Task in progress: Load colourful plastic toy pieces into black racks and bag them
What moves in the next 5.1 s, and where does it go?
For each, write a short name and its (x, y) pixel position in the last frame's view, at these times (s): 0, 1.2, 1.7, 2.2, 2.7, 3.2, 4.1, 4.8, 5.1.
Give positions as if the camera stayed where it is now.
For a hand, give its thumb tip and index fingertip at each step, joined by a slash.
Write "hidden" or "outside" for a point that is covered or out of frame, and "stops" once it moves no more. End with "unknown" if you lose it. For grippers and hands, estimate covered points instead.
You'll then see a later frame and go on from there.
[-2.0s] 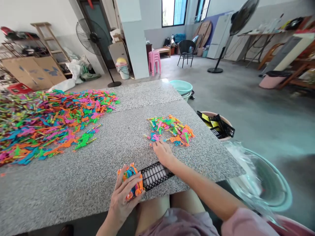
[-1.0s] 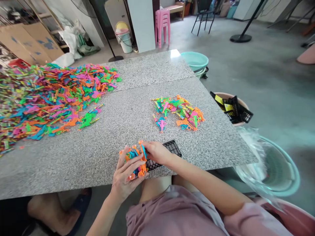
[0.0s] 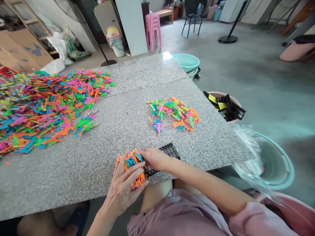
pink and blue toy pieces: (157, 125) (156, 168) (145, 169) hidden hidden hidden hidden hidden hidden
orange and blue toy pieces: (180, 125) (180, 125) (180, 125) (179, 124) (171, 133) (179, 140) (144, 157) (141, 152) hidden
left hand: (142, 177)/(144, 171) (144, 177)/(145, 170) (143, 180)/(147, 166) (145, 175)/(146, 168) (144, 173)/(146, 167) (145, 174)/(146, 168) (147, 176)/(147, 169) (150, 181)/(150, 169) (153, 179)/(154, 167)
right hand: (145, 155)/(138, 151) (151, 175)/(150, 174) (151, 174)/(147, 170) (180, 139)/(175, 134) (165, 128)/(164, 121) (192, 138)/(190, 138) (145, 158)/(140, 154) (143, 158)/(139, 157) (179, 132)/(175, 126)

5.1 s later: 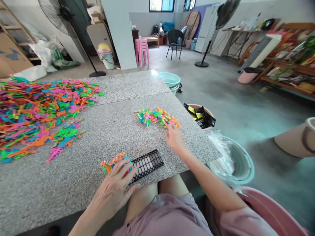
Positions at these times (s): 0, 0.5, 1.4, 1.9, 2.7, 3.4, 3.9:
black rack of toy pieces: (138, 168) (138, 168) (132, 165) (134, 164) (133, 167) stops
pink and green toy pieces: (170, 123) (163, 135) (134, 167) (129, 170) (129, 170) (129, 170) hidden
pink and orange toy pieces: hidden hidden hidden (171, 125) (167, 141) (138, 153) (125, 157)
left hand: (137, 182)/(139, 171) (133, 182)/(138, 171) (136, 181)/(133, 155) (133, 174)/(133, 169) (130, 178)/(132, 170) (131, 180)/(132, 172) (132, 178)/(135, 172)
right hand: (162, 138)/(159, 133) (163, 127)/(161, 129) (136, 176)/(135, 169) (162, 144)/(159, 138) (175, 145)/(175, 146) (134, 159)/(132, 158) (125, 161)/(126, 164)

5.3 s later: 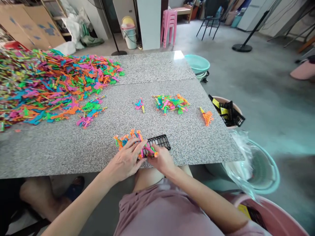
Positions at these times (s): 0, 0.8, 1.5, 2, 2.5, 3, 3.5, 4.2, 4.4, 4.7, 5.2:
orange toy pieces: (207, 117) (207, 117) (192, 126) (182, 121) (148, 136) (144, 137) (143, 138) hidden hidden hidden hidden
blue and pink toy pieces: (140, 105) (140, 105) (140, 105) (140, 105) (140, 105) (140, 105) (139, 105) (157, 145) (149, 151) (147, 149) hidden
left hand: (145, 157)/(149, 142) (145, 154)/(150, 145) (147, 155)/(148, 147) (146, 155)/(149, 147) (142, 154)/(148, 148) (142, 154)/(151, 146) (145, 155)/(150, 146) (141, 155)/(150, 146) (144, 155)/(151, 142) (151, 154)/(152, 145) (149, 151)/(152, 145)
right hand: (150, 155)/(150, 153) (148, 158)/(145, 151) (201, 127)/(194, 122) (184, 129)/(181, 128) (145, 141)/(143, 138) (142, 142)/(140, 141) (142, 108)/(143, 105) (149, 155)/(150, 156) (152, 155)/(151, 152) (153, 152)/(151, 147) (176, 118)/(177, 116)

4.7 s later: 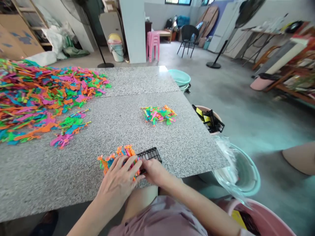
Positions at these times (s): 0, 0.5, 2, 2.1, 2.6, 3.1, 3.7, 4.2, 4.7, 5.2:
green and blue toy pieces: (169, 121) (169, 120) (136, 153) (136, 153) (136, 153) hidden hidden hidden hidden hidden
green and pink toy pieces: hidden hidden (169, 124) (169, 124) (168, 133) (146, 164) hidden hidden hidden hidden
green and pink toy pieces: hidden hidden hidden hidden hidden hidden (153, 114) (151, 116) (148, 149) (136, 151)
right hand: (145, 168)/(143, 162) (165, 129)/(167, 126) (152, 135)/(150, 128) (156, 137)/(157, 132) (165, 145)/(167, 140) (144, 171)/(141, 171) (154, 125)/(148, 120) (153, 116)/(153, 119) (145, 153)/(143, 151) (140, 154)/(137, 153)

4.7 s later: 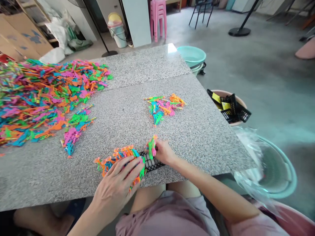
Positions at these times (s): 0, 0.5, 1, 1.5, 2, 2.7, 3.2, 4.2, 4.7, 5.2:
green and pink toy pieces: (152, 147) (139, 150) hidden hidden hidden hidden hidden hidden hidden hidden
blue and green toy pieces: (157, 117) (157, 117) (154, 120) (167, 151) (149, 164) hidden hidden hidden hidden hidden
pink and orange toy pieces: hidden hidden hidden (171, 120) (171, 120) (172, 120) (148, 152) (142, 152) hidden hidden
blue and orange toy pieces: hidden hidden hidden hidden (147, 115) (147, 115) (147, 115) (144, 113) (151, 111) (157, 166)
left hand: (137, 176)/(144, 165) (140, 178)/(148, 168) (142, 176)/(147, 169) (142, 175)/(147, 169) (148, 183)/(152, 162) (146, 175)/(148, 165) (145, 176)/(149, 167) (145, 175)/(150, 166) stops
right hand: (149, 151)/(146, 150) (144, 152)/(140, 152) (154, 116)/(152, 120) (159, 161)/(159, 159) (153, 171)/(148, 162) (180, 113)/(175, 113) (146, 154)/(144, 152) (148, 125)/(144, 123) (152, 121)/(151, 113) (155, 171)/(151, 152)

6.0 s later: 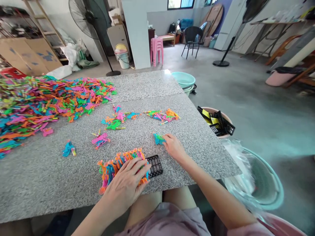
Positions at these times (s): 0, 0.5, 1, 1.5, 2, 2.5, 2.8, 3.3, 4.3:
green and blue toy pieces: (158, 139) (140, 141) hidden hidden hidden hidden hidden hidden hidden
blue toy pieces: (68, 149) (68, 149) (68, 149) (118, 135) (140, 136) (140, 136) (146, 145) (165, 151) (166, 150)
pink toy pieces: (100, 140) (100, 140) (100, 140) (132, 132) (154, 129) (154, 129) hidden hidden hidden
cluster of multicoloured toy pieces: (115, 121) (115, 121) (115, 121) (124, 120) (132, 126) (140, 133) stops
left hand: (145, 179)/(152, 166) (133, 160)/(127, 140) unknown
right hand: (162, 144)/(160, 139) (143, 146)/(145, 142) (159, 142)/(159, 139) (159, 142)/(159, 138) (159, 141)/(158, 138) (160, 140)/(158, 139) (149, 150)/(148, 144) (168, 152)/(166, 151) (165, 162)/(163, 157)

